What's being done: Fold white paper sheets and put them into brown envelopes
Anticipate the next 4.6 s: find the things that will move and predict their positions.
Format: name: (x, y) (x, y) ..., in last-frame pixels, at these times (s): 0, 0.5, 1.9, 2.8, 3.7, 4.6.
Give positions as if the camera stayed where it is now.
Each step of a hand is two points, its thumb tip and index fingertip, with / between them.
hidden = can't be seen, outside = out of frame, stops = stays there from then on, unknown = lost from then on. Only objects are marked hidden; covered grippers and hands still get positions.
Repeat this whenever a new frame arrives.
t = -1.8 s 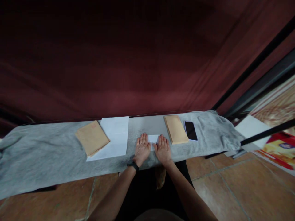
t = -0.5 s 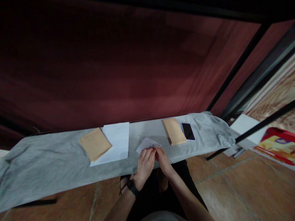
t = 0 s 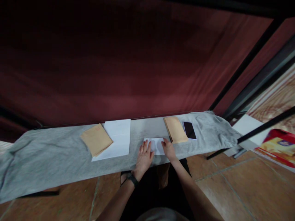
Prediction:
left hand: (153, 152)/(151, 143) (159, 154)/(161, 144) (153, 156)/(148, 144) (152, 147)/(150, 138) (146, 148)/(143, 140) (146, 146)/(147, 141)
right hand: (162, 142)/(160, 140) (158, 143)/(156, 139) (157, 150)/(161, 141) (159, 149)/(161, 141) (156, 146)/(160, 138) (158, 152)/(159, 143)

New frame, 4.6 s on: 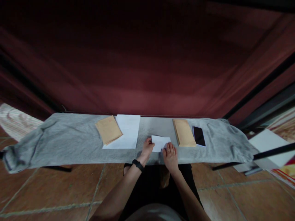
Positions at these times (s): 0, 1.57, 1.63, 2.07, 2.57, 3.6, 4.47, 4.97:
folded white paper sheet: (160, 144) (167, 144) stops
brown envelope: (109, 130) (105, 133) (105, 137) (141, 149) (145, 153) (157, 164) (162, 174) (164, 187)
left hand: (153, 144)/(154, 139) (101, 145)/(98, 148) (108, 148)/(105, 151) (149, 163)/(146, 164) (157, 173)/(156, 175) (161, 175)/(167, 156) (155, 182)/(169, 170) (154, 194)/(170, 180)
right hand: (164, 152)/(166, 144) (166, 152)/(166, 159) (162, 154)/(162, 159) (153, 157)/(150, 157) (160, 157)/(158, 155) (178, 169)/(175, 166) (169, 179)/(165, 170) (157, 185)/(162, 165)

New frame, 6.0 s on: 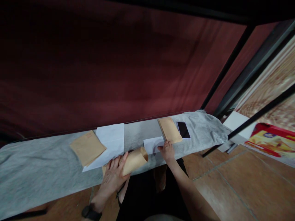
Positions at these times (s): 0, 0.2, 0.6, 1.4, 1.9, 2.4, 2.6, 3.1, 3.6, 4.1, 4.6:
folded white paper sheet: (154, 145) (154, 145) (155, 148) (152, 154) hidden hidden hidden hidden hidden hidden hidden
brown envelope: (126, 164) (126, 164) (125, 164) (135, 165) (136, 166) (137, 162) (142, 149) (141, 146) (140, 146) (142, 145) (143, 144)
left hand: (126, 171)/(127, 154) (127, 171)/(127, 153) (129, 172)/(125, 153) (138, 175)/(136, 153) (138, 174)/(139, 154) (139, 169)/(142, 151) (137, 159)/(131, 145) (146, 154)/(144, 152) (143, 156)/(142, 155) (145, 154)/(143, 152) (138, 150)/(134, 142)
right hand: (160, 148)/(164, 143) (161, 146)/(163, 144) (165, 150)/(164, 151) (153, 160)/(151, 166) (151, 164)/(152, 167) (153, 158)/(153, 158) (156, 151)/(155, 154) (155, 152)/(153, 153) (153, 152)/(151, 154) (153, 151)/(152, 154) (157, 150)/(153, 145)

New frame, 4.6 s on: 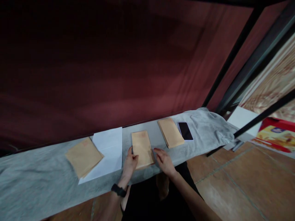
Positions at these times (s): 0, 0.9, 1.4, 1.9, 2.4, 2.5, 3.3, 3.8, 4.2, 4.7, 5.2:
left hand: (137, 157)/(133, 148) (150, 148)/(150, 140) (151, 163)/(152, 152) (147, 170)/(152, 161) (147, 169)/(151, 161) (147, 169)/(151, 162) (143, 168)/(147, 163) (142, 176)/(146, 165) (141, 177)/(141, 166) (149, 154)/(149, 145) (148, 140)/(146, 133)
right hand: (157, 156)/(153, 151) (152, 160)/(147, 155) (156, 157)/(150, 155) (144, 146)/(142, 139) (144, 144)/(143, 137) (144, 147)/(143, 140) (152, 162)/(147, 159) (146, 175)/(144, 165) (153, 170)/(150, 162) (152, 172)/(148, 164) (151, 172)/(147, 162)

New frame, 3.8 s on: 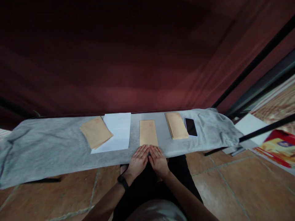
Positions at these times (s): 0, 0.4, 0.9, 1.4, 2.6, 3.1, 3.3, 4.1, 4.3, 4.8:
brown envelope: (148, 135) (149, 135) (148, 135) (148, 135) (149, 133) (159, 132) (157, 133) (153, 133) stops
left hand: (146, 157)/(150, 149) (145, 158)/(145, 149) (154, 141)/(155, 133) (154, 128)/(153, 122) (145, 143)/(140, 135) (154, 141)/(146, 133) (153, 144)/(146, 135) (157, 135)/(159, 130) (159, 129)/(159, 123) (160, 131)/(160, 124)
right hand: (150, 158)/(149, 149) (156, 155)/(154, 147) (155, 156)/(153, 148) (154, 156)/(152, 147) (151, 151)/(154, 144) (158, 141)/(153, 145) (156, 144)/(151, 147) (157, 153)/(155, 145) stops

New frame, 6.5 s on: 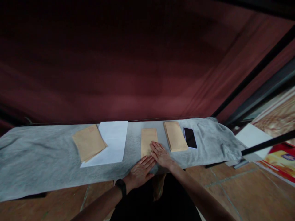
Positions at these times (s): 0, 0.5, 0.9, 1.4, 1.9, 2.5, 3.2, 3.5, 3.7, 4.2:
left hand: (153, 176)/(158, 162) (152, 174)/(158, 162) (152, 174)/(158, 162) (152, 174)/(158, 163) (152, 171)/(156, 162) (150, 176)/(151, 162) (156, 155)/(157, 145) (159, 144)/(158, 135) (159, 141)/(158, 133) (159, 142)/(158, 134)
right hand: (152, 154)/(150, 145) (150, 138)/(153, 132) (146, 141)/(148, 134) (147, 136)/(151, 131) (150, 143)/(154, 135) (154, 159)/(155, 149) (154, 171)/(153, 162) (154, 170)/(152, 159) stops

